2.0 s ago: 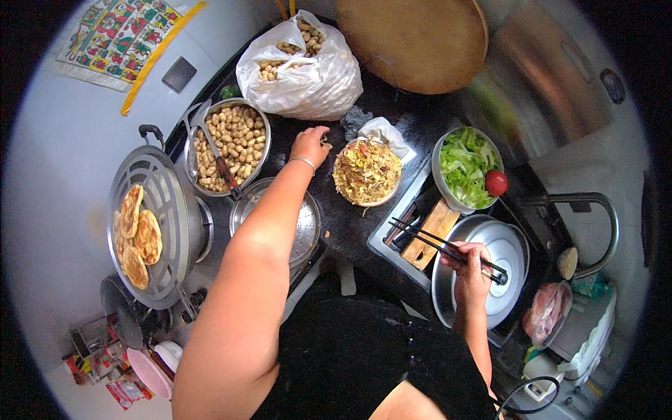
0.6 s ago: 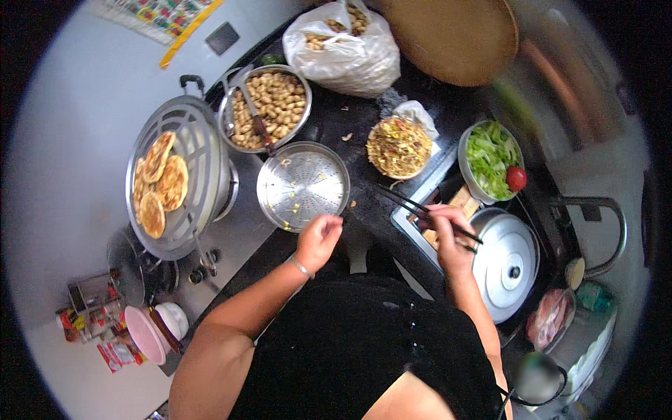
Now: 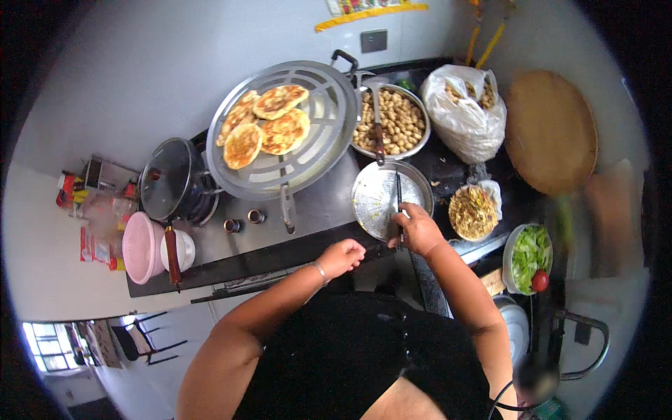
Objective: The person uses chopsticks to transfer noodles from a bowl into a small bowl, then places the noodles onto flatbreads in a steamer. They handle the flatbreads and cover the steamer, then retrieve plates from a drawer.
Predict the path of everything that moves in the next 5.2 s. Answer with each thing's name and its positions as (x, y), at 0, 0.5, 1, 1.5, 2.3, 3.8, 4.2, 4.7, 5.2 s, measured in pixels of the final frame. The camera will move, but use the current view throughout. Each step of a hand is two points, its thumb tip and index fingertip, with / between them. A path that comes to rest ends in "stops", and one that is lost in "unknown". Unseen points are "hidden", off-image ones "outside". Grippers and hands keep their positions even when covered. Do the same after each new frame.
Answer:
pair of black chopsticks: (400, 208) (360, 203) stops
round slotted metal steamer rack: (284, 124) (284, 124) (280, 127) (281, 129) (269, 113) stops
metal ladle: (287, 205) (287, 205) (287, 205) (287, 205) (287, 205) (290, 185) (320, 165) (346, 171) (345, 171)
round golden flatbread: (286, 131) (286, 131) (286, 131) (292, 134) (280, 115) stops
round golden flatbread: (280, 101) (280, 101) (280, 101) (283, 102) (269, 87) stops
round golden flatbread: (243, 145) (243, 145) (243, 145) (250, 146) (243, 130) stops
oblong golden flatbread: (237, 114) (237, 114) (237, 114) (246, 110) (233, 97) (230, 110) stops
left hand: (362, 252)/(363, 253) (210, 173)/(221, 168) (241, 134)/(231, 141) (253, 127)/(235, 124) (239, 113)/(226, 119) (228, 212)/(229, 206) (239, 218)/(240, 212) (246, 213)/(248, 207) (246, 212)/(249, 206)
right hand: (396, 238)/(397, 218) (380, 174)/(381, 154) (321, 119)/(346, 105) (321, 123)/(344, 106) (304, 111)/(320, 94) (322, 220)/(312, 201) (330, 178)/(342, 173) (382, 148)/(377, 166) (427, 147)/(420, 167)

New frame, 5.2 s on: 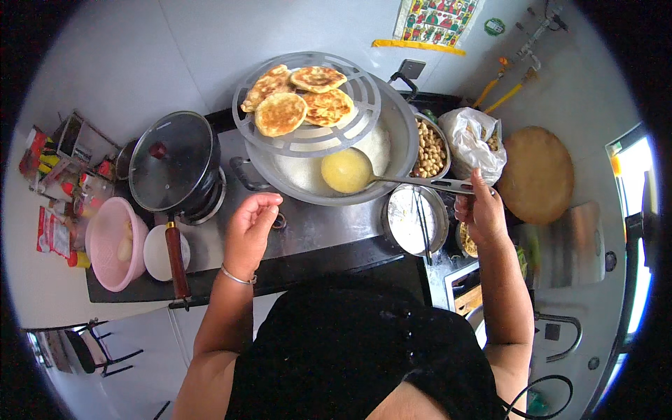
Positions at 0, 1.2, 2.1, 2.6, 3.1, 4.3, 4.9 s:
metal ladle: (397, 180) (354, 190) (352, 186) (350, 186) (351, 181) (379, 165) (369, 160)
round stove knob: (279, 220) (279, 221) (278, 221) (278, 221) (277, 219) hidden (256, 208)
left hand: (275, 207)/(280, 200) (288, 231)/(275, 212) (286, 229)/(277, 213) (288, 229)/(276, 214) (287, 219)/(275, 215) (324, 161)/(319, 146) (331, 162)/(324, 148)
right hand: (476, 170)/(466, 187) (395, 243)/(384, 205) (383, 243)/(376, 216) (381, 242)/(375, 215) (377, 232)/(370, 205) (392, 220)/(396, 184) (391, 220)/(390, 186)

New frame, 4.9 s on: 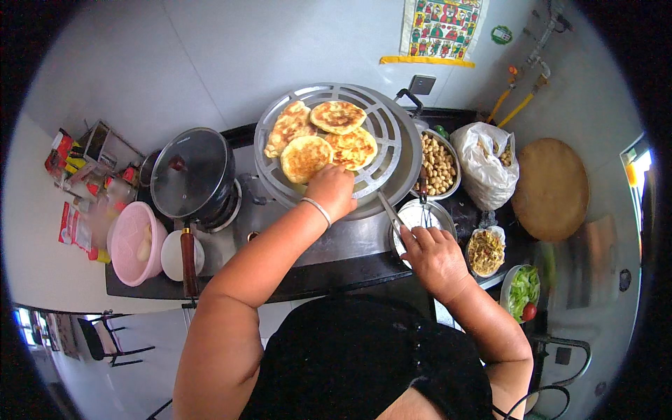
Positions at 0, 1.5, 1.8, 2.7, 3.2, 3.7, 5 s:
metal ladle: (390, 211) (401, 233) stops
round golden flatbread: (352, 148) (348, 155) (348, 155) (348, 155) (348, 154) (331, 109) (319, 120)
round golden flatbread: (337, 115) (339, 117) (331, 117) (308, 114) (297, 124) stops
oblong golden flatbread: (288, 126) (273, 119) stops
left hand: (353, 198)/(346, 185) (316, 185)/(299, 142) (323, 187)/(309, 133) (297, 164)/(286, 130) (297, 165)/(287, 133) (286, 155)/(271, 165) (417, 288)/(405, 303)
right hand: (406, 258)/(406, 229) (384, 160)/(383, 138) (343, 146)/(341, 125) (328, 135)/(325, 123) (365, 164)/(363, 127) (353, 105)/(357, 111) (480, 276)/(476, 275)

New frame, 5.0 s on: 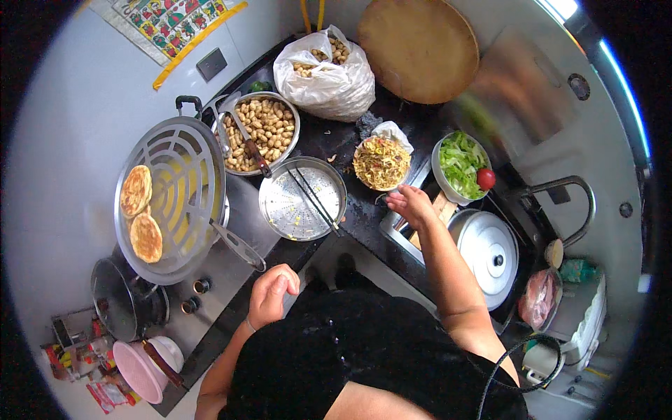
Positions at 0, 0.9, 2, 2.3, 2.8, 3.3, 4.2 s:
bowl of stir-fried noodles: (380, 163) (386, 150) (160, 190) (158, 193) (152, 199) stops
left hand: (283, 276)/(289, 293) (243, 303)/(258, 315) (181, 317)/(191, 324) (180, 315)/(190, 322) (184, 314)/(196, 322) (197, 293)/(206, 306) (230, 291)/(242, 303)
right hand: (401, 187)/(398, 188) (397, 163)/(389, 157) (195, 177)/(194, 181) (194, 181)/(194, 181) (197, 178)/(197, 175) (444, 199)/(446, 186) (506, 253)/(509, 249)

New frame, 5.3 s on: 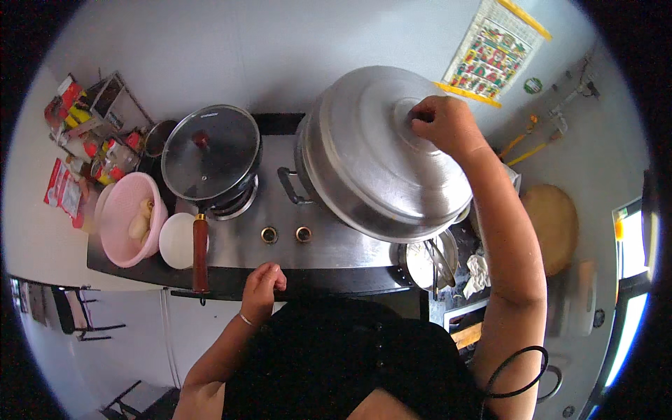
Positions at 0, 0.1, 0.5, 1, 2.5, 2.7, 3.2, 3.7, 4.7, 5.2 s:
pair of black chopsticks: (435, 267) (435, 267) (435, 267) (435, 267) (435, 267) (435, 267) (435, 267) (477, 275) (461, 209) (469, 205)
domed aluminium lid with black knob: (388, 150) (375, 152) (370, 153) (399, 135) (497, 299) (492, 292) (502, 292) stops
left hand: (275, 266)/(279, 282) (270, 267)/(273, 283) (266, 261)/(270, 278) (270, 259)/(274, 275) (377, 283)/(371, 298) (358, 287)/(355, 302) (348, 257)/(347, 273) (382, 169)/(375, 158) (399, 146)/(397, 134) (399, 156)/(399, 143)
right hand: (419, 123)/(419, 114) (404, 125)/(403, 115) (391, 128)/(392, 118) (442, 109)/(440, 99) (494, 293)/(497, 290) (492, 287)/(496, 284) (438, 273)/(438, 262) (468, 260)/(469, 260) (454, 204)/(453, 201) (469, 198)/(460, 197)

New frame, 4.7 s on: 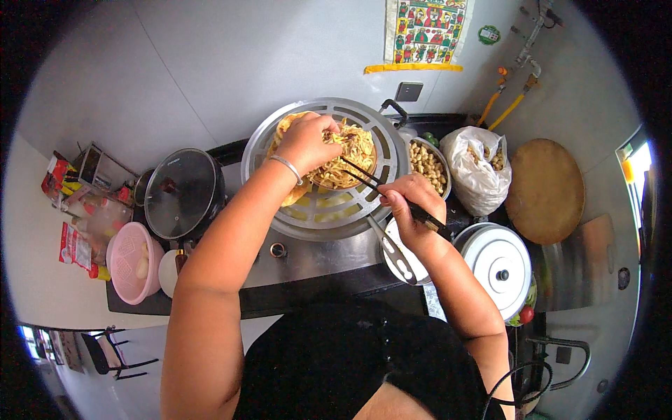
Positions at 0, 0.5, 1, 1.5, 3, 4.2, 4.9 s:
pair of black chopsticks: (397, 198) (414, 190) (431, 182) (426, 178) (425, 141) (404, 171) (411, 191)
left hand: (335, 145)/(332, 133) (334, 156)/(332, 143) (336, 163)/(330, 139) (333, 174)/(332, 154) (345, 154)/(339, 136) (316, 176)/(314, 167) (312, 188)/(311, 176)
right hand: (390, 194)/(387, 191) (412, 182)/(405, 183) (435, 170)/(424, 172) (427, 167)/(417, 169) (438, 127)/(427, 131) (422, 160)/(409, 163) (419, 181)/(408, 184)

